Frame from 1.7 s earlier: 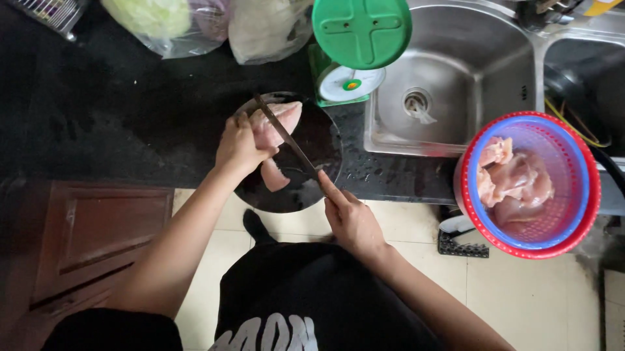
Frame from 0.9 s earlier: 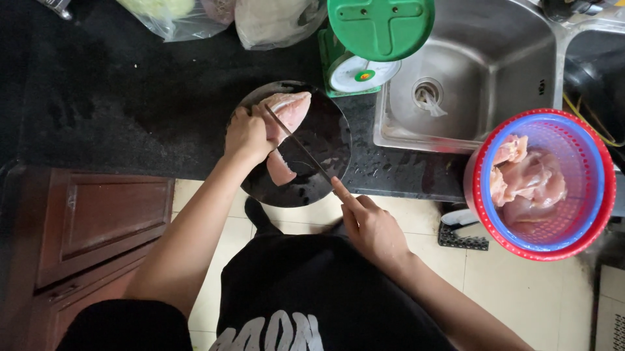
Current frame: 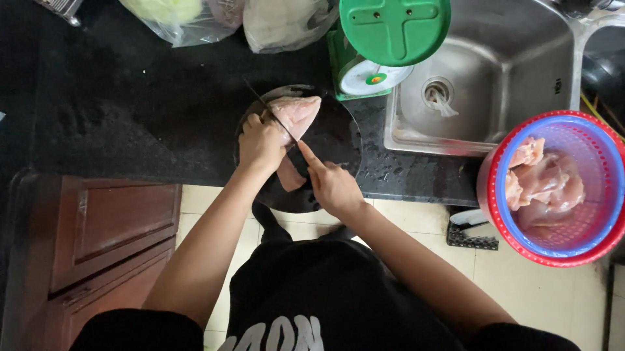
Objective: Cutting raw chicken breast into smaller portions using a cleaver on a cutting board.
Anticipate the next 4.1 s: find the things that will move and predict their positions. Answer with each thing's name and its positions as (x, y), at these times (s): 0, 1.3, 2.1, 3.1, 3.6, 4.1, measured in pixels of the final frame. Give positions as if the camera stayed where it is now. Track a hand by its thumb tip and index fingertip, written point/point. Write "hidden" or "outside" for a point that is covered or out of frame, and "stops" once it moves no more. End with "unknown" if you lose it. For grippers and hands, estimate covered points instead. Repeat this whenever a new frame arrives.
cleaver with wooden handle: (291, 136) (393, 176) (400, 177) (397, 178) stops
pointed raw chicken piece: (297, 114) (313, 40) (402, 39) (418, 50) (400, 44) (401, 43)
small raw chicken strip: (290, 175) (290, 175) (290, 175) (415, 22) (401, 21) (407, 13)
left hand: (281, 147)/(265, 121) (325, 74)/(307, 30) (400, 65)/(411, 17) (427, 45)/(433, 8) (405, 44)/(415, 3) (413, 42)/outside
right hand: (311, 172)/(303, 140) (409, 219)/(412, 201) (409, 209)/(411, 200) (406, 215)/(409, 201) stops

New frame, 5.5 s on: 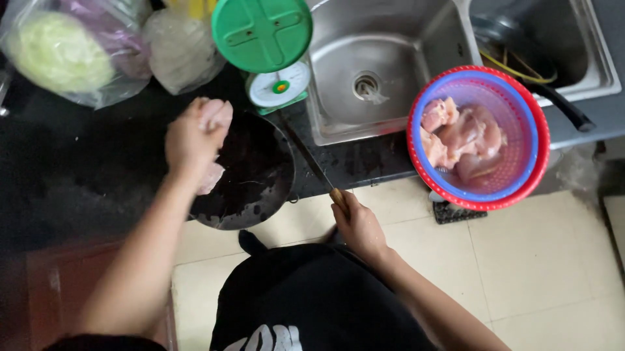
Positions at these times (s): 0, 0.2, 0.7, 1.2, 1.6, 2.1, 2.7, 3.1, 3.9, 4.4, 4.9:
cleaver with wooden handle: (316, 168) (309, 164) (298, 174) (272, 200) (258, 184) stops
pointed raw chicken piece: (217, 116) (233, 120) (246, 138) (246, 138) (246, 138) (246, 138) (246, 138) (246, 138) (246, 138) (246, 131) (247, 131)
squarish raw chicken chunk: (210, 177) (210, 177) (201, 174) (178, 89) (271, 45) (272, 46) (272, 47) (265, 62) (291, 150) (286, 152) (268, 151)
left hand: (223, 126)/(211, 108) (247, 142)/(240, 109) (213, 194)/(180, 158) (197, 107)/(156, 69) (275, 71)/(261, 15) (278, 79)/(257, 11) (279, 70)/(253, 5) (272, 80)/(260, 46) (287, 157)/(270, 132) (254, 150)/(220, 98) (243, 150)/(230, 117)
right hand: (334, 207)/(338, 192) (328, 209)/(334, 194) (319, 219)/(323, 203) (307, 222)/(305, 202) (293, 201)/(292, 183) (343, 203)/(339, 192) (347, 204)/(342, 196) (340, 204)/(335, 196) (321, 209)/(313, 201) (315, 203)/(309, 191) (277, 166)/(275, 141)

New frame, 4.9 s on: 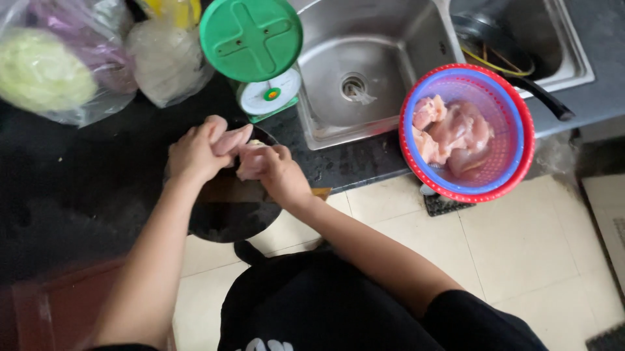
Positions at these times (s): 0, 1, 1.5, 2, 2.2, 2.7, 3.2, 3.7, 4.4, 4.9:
pointed raw chicken piece: (231, 141) (221, 146) (225, 145) (191, 141) (208, 150) (390, 157) (462, 151) (459, 167) (460, 156) (466, 168)
small raw chicken strip: (214, 127) (193, 125) hidden hidden hidden hidden (463, 167) hidden hidden hidden
squarish raw chicken chunk: (254, 161) (281, 159) stops
large raw chicken breast: (460, 129) (460, 129) (460, 129) (460, 129) (460, 129) (460, 129) (462, 124) (460, 122) (487, 94) (476, 90)
left hand: (229, 161)/(213, 128) (235, 156)/(218, 117) (228, 161)/(222, 130) (205, 144)/(182, 129) (220, 150)/(195, 141) (405, 166)/(387, 140) (472, 171)/(463, 154) (473, 171)/(457, 159) (469, 173)/(450, 143) (494, 130)/(462, 69)
right hand: (264, 176)/(260, 150) (427, 191)/(428, 185) (427, 190)/(423, 182) (457, 173)/(458, 161) (469, 148)/(472, 138) (458, 155)/(441, 129) (459, 143)/(450, 133) (470, 132)/(446, 119) (507, 95)/(490, 84) (480, 97)/(466, 84)

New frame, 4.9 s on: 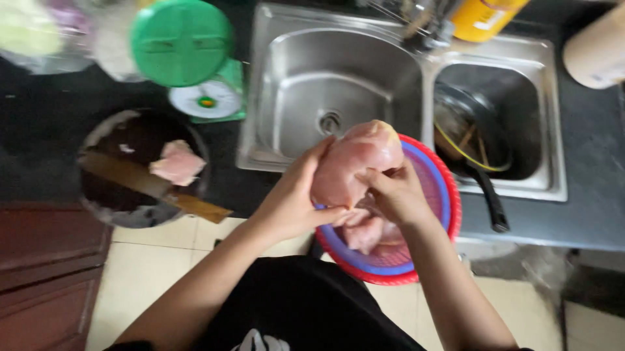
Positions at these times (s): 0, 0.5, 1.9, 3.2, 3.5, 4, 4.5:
cleaver with wooden handle: (154, 187) (154, 187) (169, 193) (153, 201) (188, 213) (168, 186) (159, 186)
large raw chicken breast: (354, 164) (158, 122) (205, 71) (182, 60) (67, 92) (126, 181) (121, 179)
left hand: (347, 210)/(328, 138) (144, 155)/(136, 96) (187, 91)/(187, 40) (163, 61)/(166, 69) (42, 91)/(56, 92) (113, 183)/(128, 189) (99, 172)/(93, 175)
right hand: (362, 172)/(363, 154) (213, 162)/(216, 152) (206, 219)/(206, 199) (191, 240)/(196, 222) (214, 256)/(223, 236) (182, 240)/(189, 228) (170, 236)/(182, 223)

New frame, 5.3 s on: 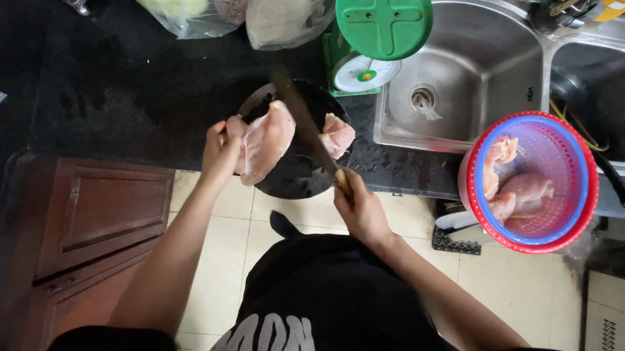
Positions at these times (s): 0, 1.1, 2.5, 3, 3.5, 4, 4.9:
cleaver with wooden handle: (318, 149) (293, 159) (354, 197) (417, 155) (465, 154) (477, 143) (474, 138)
large raw chicken breast: (264, 142) (269, 132) (261, 147) (288, 154) stops
thick rounded raw chicken piece: hidden hidden (287, 127) (299, 111) (332, 31) (384, 33) (387, 33)
left hand: (240, 133)/(220, 121) (272, 165)/(246, 129) (281, 168)/(256, 142) (308, 126)/(282, 93) (339, 46)/(328, 5) (383, 45)/(377, 10) (392, 43)/(383, 2)
right hand: (338, 190)/(345, 167) (328, 204)/(321, 175) (389, 237)/(381, 209) (416, 206)/(428, 181) (451, 202)/(465, 181) (460, 192)/(475, 171) (459, 183)/(473, 162)

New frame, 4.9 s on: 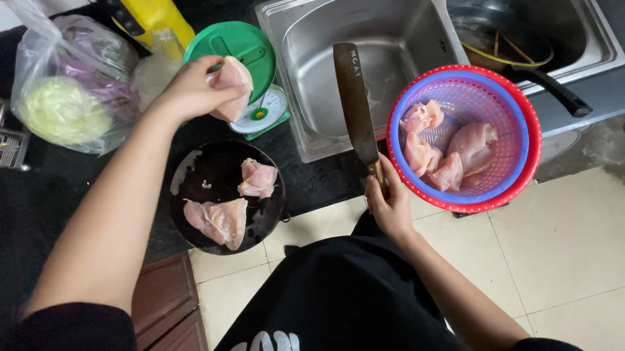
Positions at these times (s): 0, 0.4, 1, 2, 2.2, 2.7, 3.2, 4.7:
cleaver with wooden handle: (361, 132) (336, 139) (286, 167) (327, 151) (343, 142) (357, 143) (355, 144) (337, 149)
large raw chicken breast: (217, 221) (217, 221) (217, 221) (196, 140) (215, 80) (236, 91) (232, 94) (211, 128)
thick rounded raw chicken piece: (230, 88) (222, 95) (219, 157) (219, 168) stops
left hand: (241, 93)/(223, 61) (233, 105)/(205, 71) (220, 161)/(201, 142) (184, 131)/(181, 119) (213, 70)/(210, 65) (226, 80)/(223, 75) (216, 92)/(214, 97) (192, 122)/(198, 115)
right hand: (369, 179)/(373, 153) (352, 187)/(355, 159) (312, 211)/(309, 184) (340, 203)/(343, 175) (354, 199)/(359, 171) (367, 196)/(373, 169) (366, 195)/(371, 169) (352, 199)/(354, 171)

